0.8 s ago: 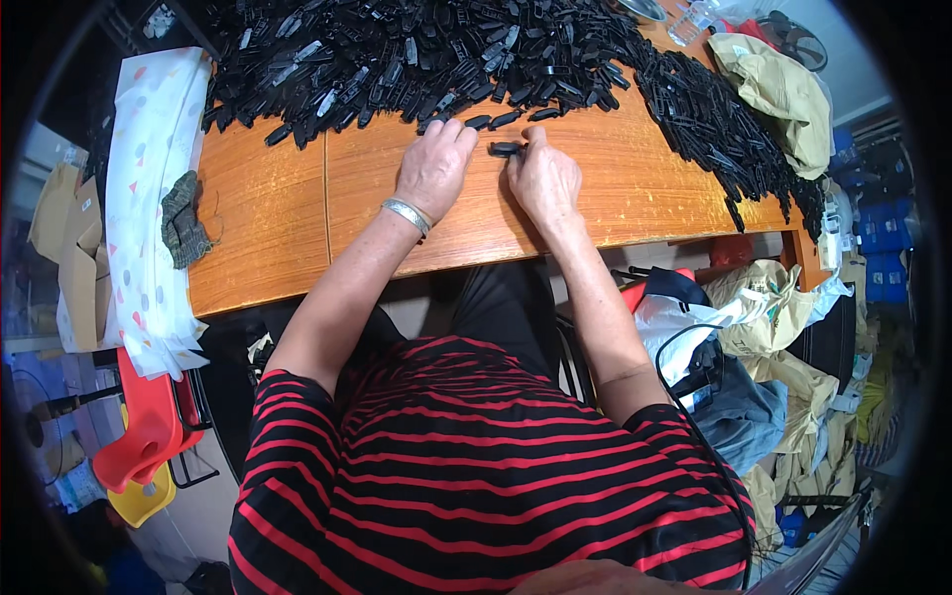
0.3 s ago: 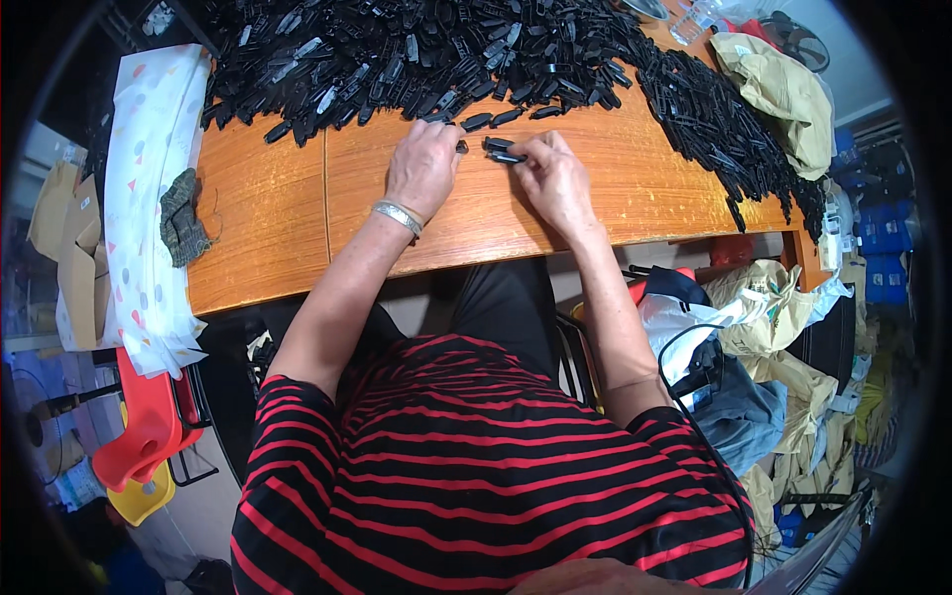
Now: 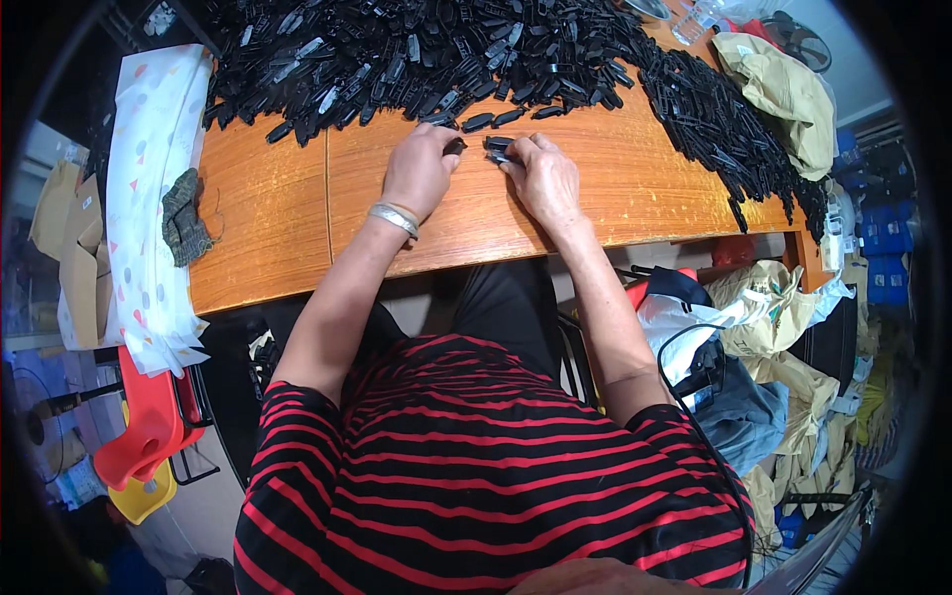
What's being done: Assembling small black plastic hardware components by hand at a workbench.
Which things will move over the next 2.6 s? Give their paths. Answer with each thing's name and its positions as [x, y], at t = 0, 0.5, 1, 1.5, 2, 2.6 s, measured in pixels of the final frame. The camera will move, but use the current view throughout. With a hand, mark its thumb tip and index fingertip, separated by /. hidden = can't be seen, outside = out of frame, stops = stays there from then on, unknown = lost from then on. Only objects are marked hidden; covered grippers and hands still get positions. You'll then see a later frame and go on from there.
black plastic clip half: [454, 146] [461, 152] [468, 156] [463, 189] hidden hidden
black plastic clip half: [503, 158] [479, 155] [480, 160] [466, 190] hidden hidden
black plastic clip piece: [509, 116] [509, 116] [509, 116] [509, 116] [505, 112] [524, 131]
left hand: [450, 155]/[450, 136] [466, 158]/[467, 141] [467, 164]/[470, 146] [453, 161]/[475, 175] [504, 143]/[496, 136] [492, 145]/[478, 134]
right hand: [507, 160]/[514, 150] [483, 166]/[490, 153] [479, 173]/[484, 157] [450, 198]/[471, 170] [501, 102]/[509, 104] [513, 137]/[529, 116]

